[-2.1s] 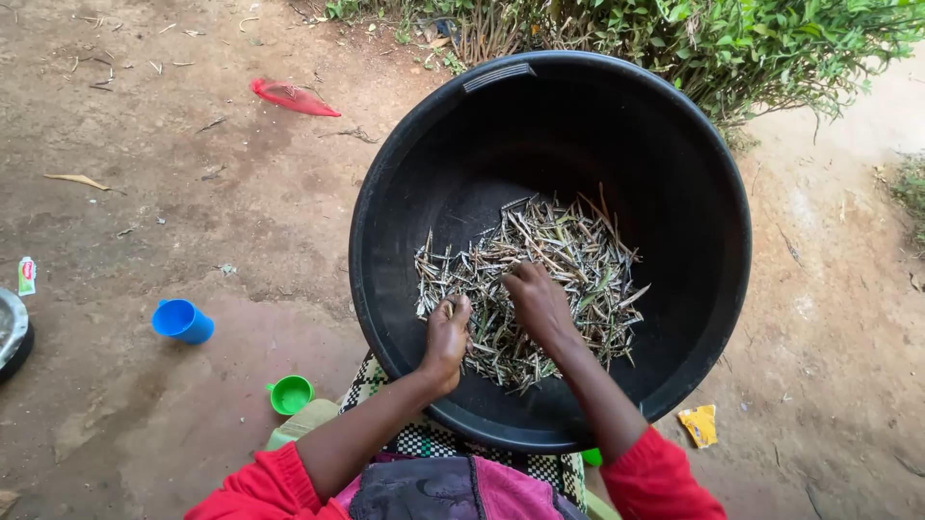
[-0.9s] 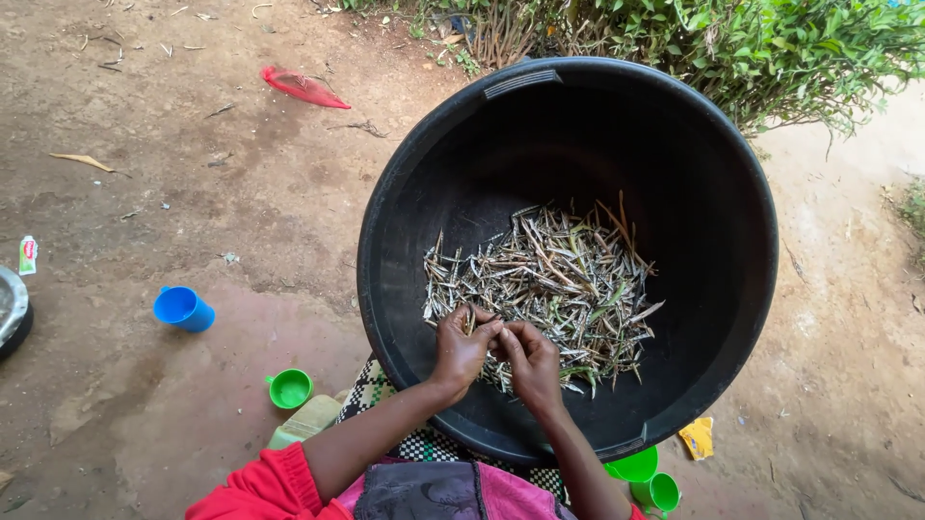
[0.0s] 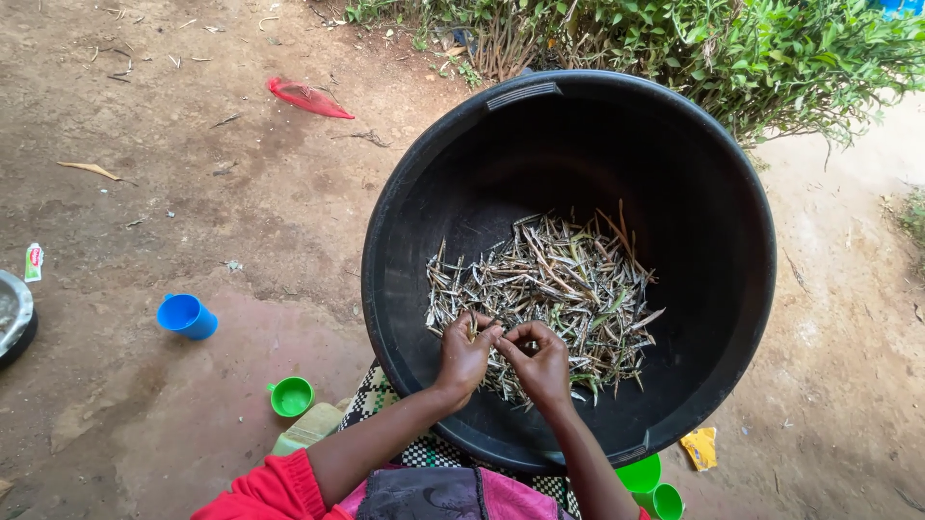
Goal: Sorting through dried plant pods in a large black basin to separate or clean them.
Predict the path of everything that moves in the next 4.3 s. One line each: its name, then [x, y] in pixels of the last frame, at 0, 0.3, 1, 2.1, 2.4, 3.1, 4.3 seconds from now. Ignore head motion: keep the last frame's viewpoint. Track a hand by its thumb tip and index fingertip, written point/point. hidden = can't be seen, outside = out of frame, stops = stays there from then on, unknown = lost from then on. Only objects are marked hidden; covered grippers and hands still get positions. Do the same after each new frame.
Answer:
left hand: [499, 329]/[498, 327] [481, 313]/[486, 318] [500, 321]/[494, 328] [511, 341]/[512, 340] [515, 343]/[517, 341] [513, 340]/[512, 336] [517, 354]/[511, 354]
right hand: [495, 344]/[507, 340] [501, 299]/[496, 292] [512, 348]/[517, 348] [516, 349]/[516, 364] [527, 344]/[519, 367] [520, 345]/[519, 348] [521, 345]/[528, 357]

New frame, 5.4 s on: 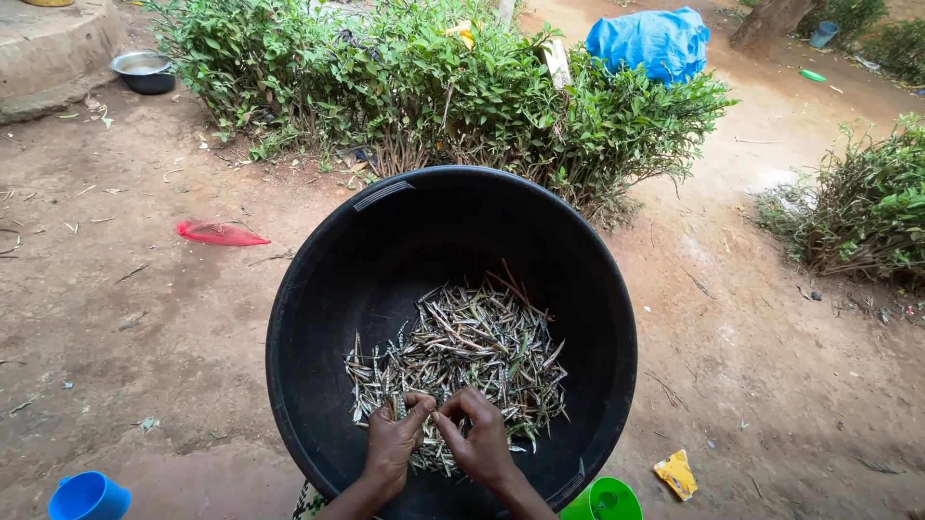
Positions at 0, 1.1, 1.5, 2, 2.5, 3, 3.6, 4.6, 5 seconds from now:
pile of dried plant pods: [460, 368] [460, 370] [461, 379] [463, 365] [435, 363] [443, 361] [443, 361] [443, 361] [436, 358]
long green pod: hidden hidden hidden hidden hidden [436, 419] [443, 416] [452, 415] [494, 319]
left hand: [431, 405]/[425, 406] [393, 396]/[403, 397] [415, 402]/[421, 401] [395, 386]/[408, 403] [458, 433]/[462, 441] [445, 425]/[441, 416] [453, 437]/[444, 427] [428, 416]/[441, 409] [465, 473]/[469, 467]
right hand: [439, 419]/[445, 425] [449, 460]/[411, 402] [482, 372]/[462, 351] [485, 373]/[459, 325] [464, 311]/[474, 273] [435, 465]/[429, 426] [441, 452]/[438, 455] [437, 474]/[430, 477] [487, 358]/[480, 332]

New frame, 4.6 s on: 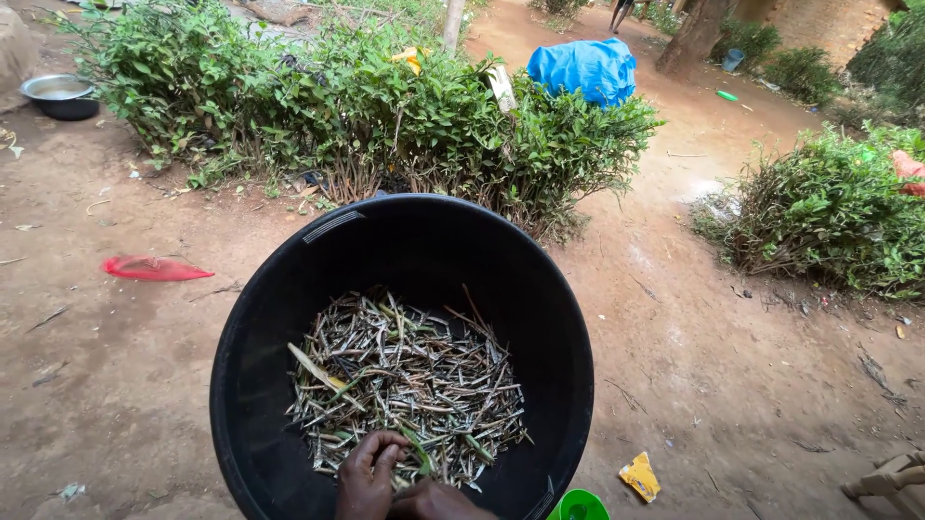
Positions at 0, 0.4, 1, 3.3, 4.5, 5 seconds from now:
long green pod: [416, 449] [452, 346] hidden hidden hidden hidden
left hand: [391, 454]/[404, 445] [433, 510]/[436, 503] outside [454, 514]/[455, 514] [407, 464]/[413, 441] [431, 510]/[425, 493]
right hand: [404, 514]/[396, 518] [448, 386]/[439, 361] [443, 348]/[429, 333] [571, 471]/[597, 497] [430, 451]/[422, 439] [427, 446]/[427, 444]

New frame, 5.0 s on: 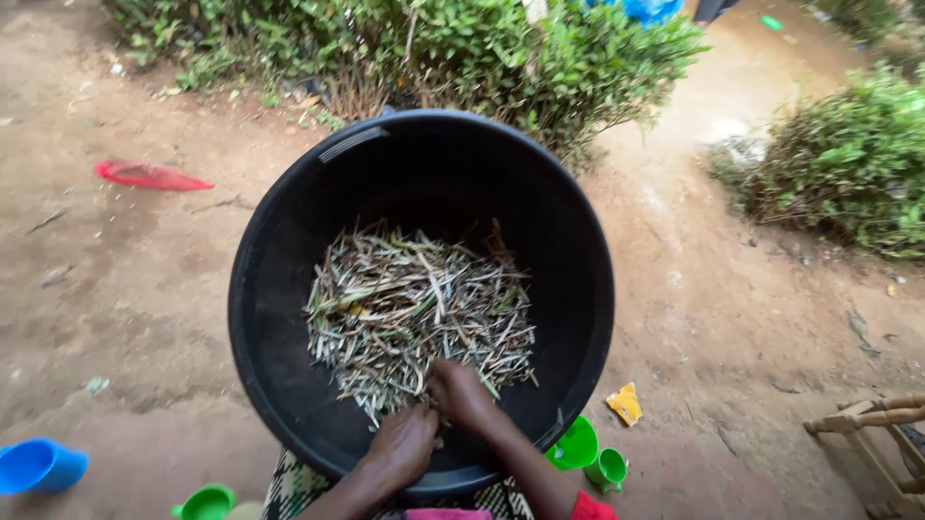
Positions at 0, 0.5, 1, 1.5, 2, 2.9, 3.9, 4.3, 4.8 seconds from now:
thin dried pod: hidden hidden [459, 342] [437, 380] [421, 391] [427, 386] stops
left hand: [433, 441]/[427, 426] [437, 445]/[430, 411] [433, 442]/[423, 404] [440, 397]/[435, 382] [418, 388]/[421, 390] [427, 385]/[425, 388] [425, 386]/[426, 371] [424, 388]/[435, 373] [419, 375]/[414, 378]
right hand: [434, 384]/[434, 382] [480, 357]/[477, 350] [452, 356]/[453, 352] [439, 377]/[447, 373] [426, 404]/[418, 400] [429, 392]/[432, 389] [428, 390]/[428, 392] [436, 384]/[431, 387] [432, 384]/[427, 381]

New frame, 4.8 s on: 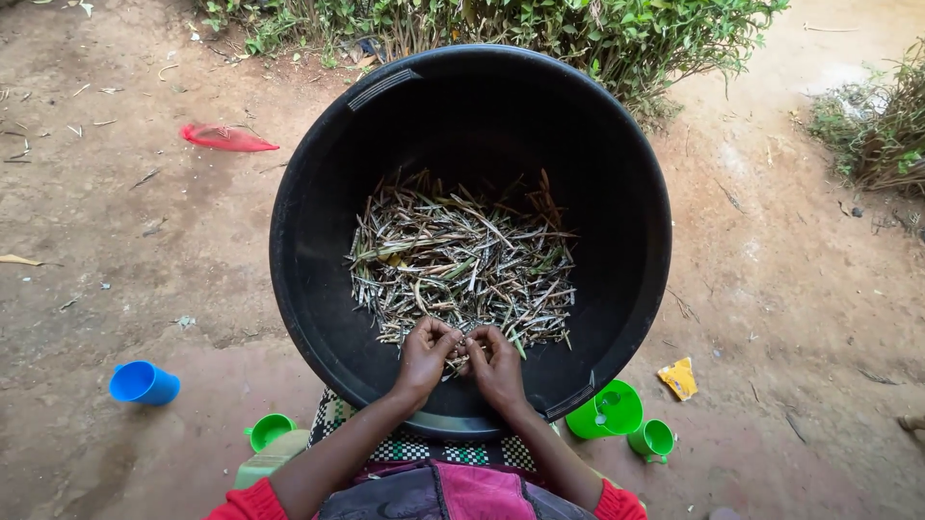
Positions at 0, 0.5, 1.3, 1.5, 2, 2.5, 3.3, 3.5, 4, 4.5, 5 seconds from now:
left hand: [458, 333]/[454, 335] [435, 327]/[446, 324] [430, 327]/[428, 309] [432, 329]/[422, 309] [434, 330]/[426, 311] [433, 330]/[425, 311] [449, 324]/[438, 317] [457, 325]/[453, 329] stops
right hand: [470, 342]/[466, 339] [498, 327]/[495, 317] [438, 340]/[432, 315] [467, 273]/[475, 237] [526, 267]/[517, 266] [519, 282]/[518, 282] [458, 323]/[464, 325] [449, 343]/[451, 347] [461, 339]/[450, 351] [456, 341]/[456, 340] [463, 335]/[461, 331]

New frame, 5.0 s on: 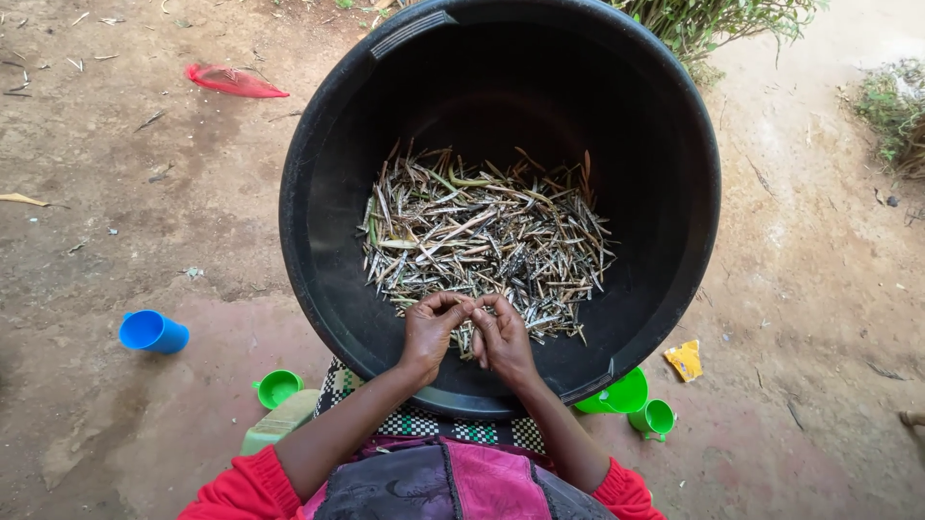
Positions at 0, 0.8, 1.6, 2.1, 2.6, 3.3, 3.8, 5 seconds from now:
thin dried pod: hidden hidden hidden hidden [529, 292] [471, 313] [473, 312] hidden
left hand: [478, 305]/[474, 301] [471, 301]/[469, 297] [469, 303]/[469, 299] [469, 305]/[473, 301] [454, 306]/[467, 304] [477, 307]/[476, 301] [468, 302]/[475, 300] [434, 288]/[452, 291]
right hand: [479, 310]/[476, 306] [460, 324]/[464, 323] [475, 314]/[477, 313] [465, 320]/[473, 321] [519, 302]/[537, 305] [476, 325]/[467, 333] [480, 320]/[472, 326] [468, 359]/[461, 300]

